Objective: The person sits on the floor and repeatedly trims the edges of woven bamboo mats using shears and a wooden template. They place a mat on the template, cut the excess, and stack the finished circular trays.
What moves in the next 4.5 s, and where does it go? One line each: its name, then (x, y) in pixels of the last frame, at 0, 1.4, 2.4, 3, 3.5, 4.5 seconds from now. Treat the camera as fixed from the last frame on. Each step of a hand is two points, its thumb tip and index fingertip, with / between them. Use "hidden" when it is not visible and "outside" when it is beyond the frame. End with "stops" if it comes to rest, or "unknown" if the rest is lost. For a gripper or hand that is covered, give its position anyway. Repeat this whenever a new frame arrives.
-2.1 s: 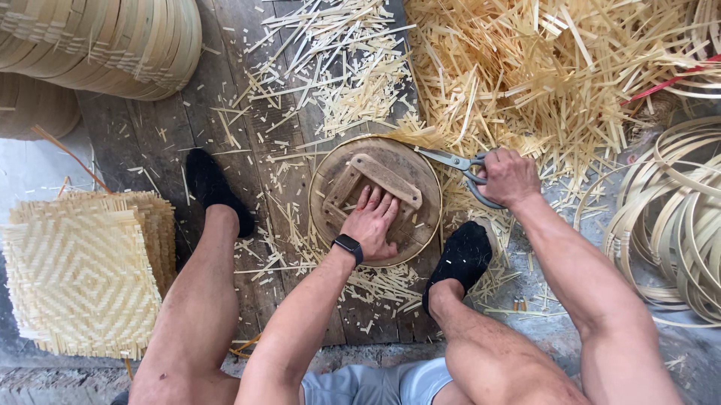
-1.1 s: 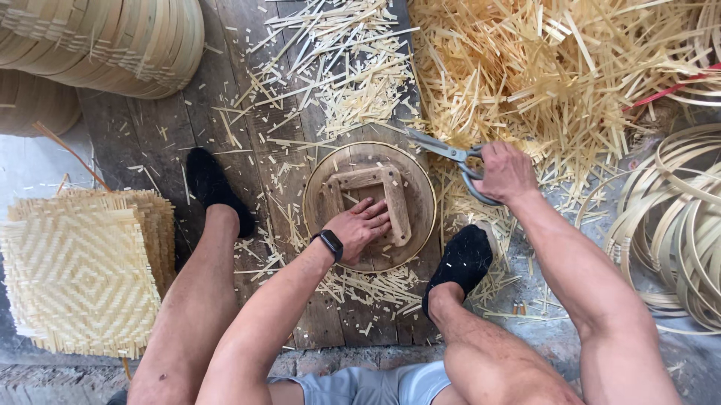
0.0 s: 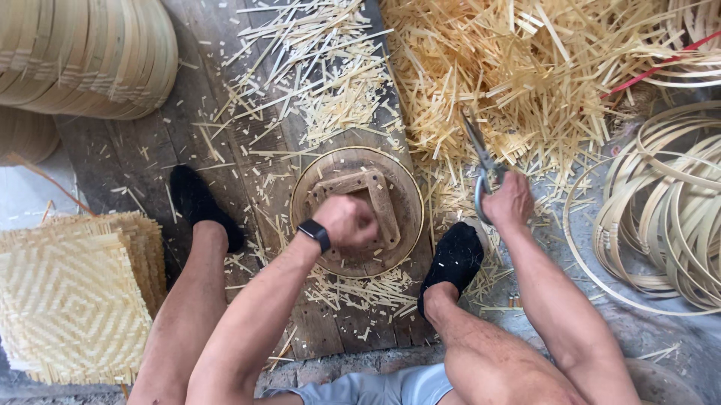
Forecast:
large metal shears: (484, 166) (516, 168) stops
round wooden template: (357, 210) (357, 211) (368, 188) (348, 188) (434, 249) hidden
round woven bamboo tray: (357, 210) (360, 210) (372, 184) (335, 172) (357, 169) (358, 181)
left hand: (370, 223)/(367, 221) (311, 172)/(302, 175) (358, 247)/(351, 247) (323, 218)/(311, 214) (321, 199)/(321, 177) (444, 195)/(428, 166)
right hand: (475, 188)/(504, 185) (421, 213)/(427, 215) (434, 202)/(438, 202) (373, 171)/(372, 153) (507, 191)/(472, 172) (460, 205)/(463, 211)

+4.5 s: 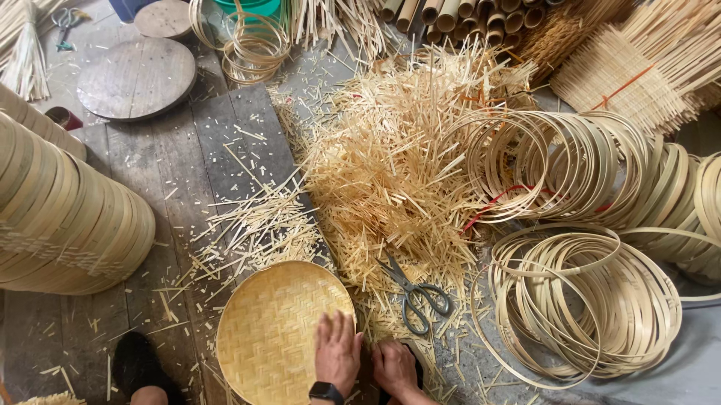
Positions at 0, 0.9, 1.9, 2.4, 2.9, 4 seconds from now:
round woven bamboo tray: (284, 332) (307, 284) outside outside outside outside
left hand: (358, 334)/(341, 310) (290, 362)/(308, 340) outside outside outside outside
right hand: (375, 344)/(379, 351) (376, 339)/(381, 349) (387, 333)/(388, 335) unknown

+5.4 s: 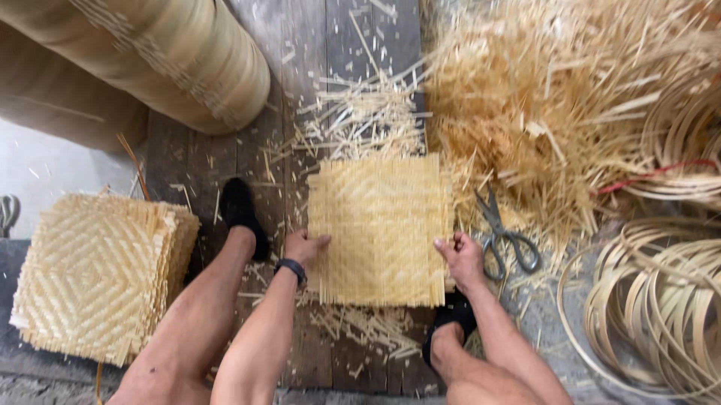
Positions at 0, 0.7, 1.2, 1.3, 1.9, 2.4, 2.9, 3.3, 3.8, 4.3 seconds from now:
square woven bamboo mat: (379, 231) (378, 204) (367, 201) (371, 199) (374, 209) (377, 216) (394, 251) stops
thin bamboo hoop: (636, 321) (636, 321) (636, 321) (636, 321) (636, 321) (636, 321) (679, 281) (557, 175) (483, 249) (463, 265)
left hand: (331, 236)/(322, 239) (341, 237)/(338, 241) (326, 230)/(318, 232) (330, 232)/(324, 236) (323, 227)/(315, 223) (323, 232)/(313, 228) (336, 219)/(294, 205) (416, 229)/(434, 211) (362, 240)/(373, 257) (381, 236)/(408, 250)
right hand: (436, 243)/(440, 242) (375, 256)/(374, 222) (376, 258)/(376, 222) (376, 259)/(376, 222) (375, 261)/(376, 224) (455, 240)/(466, 216) outside outside (558, 206)/(603, 257) (432, 285)/(444, 215)

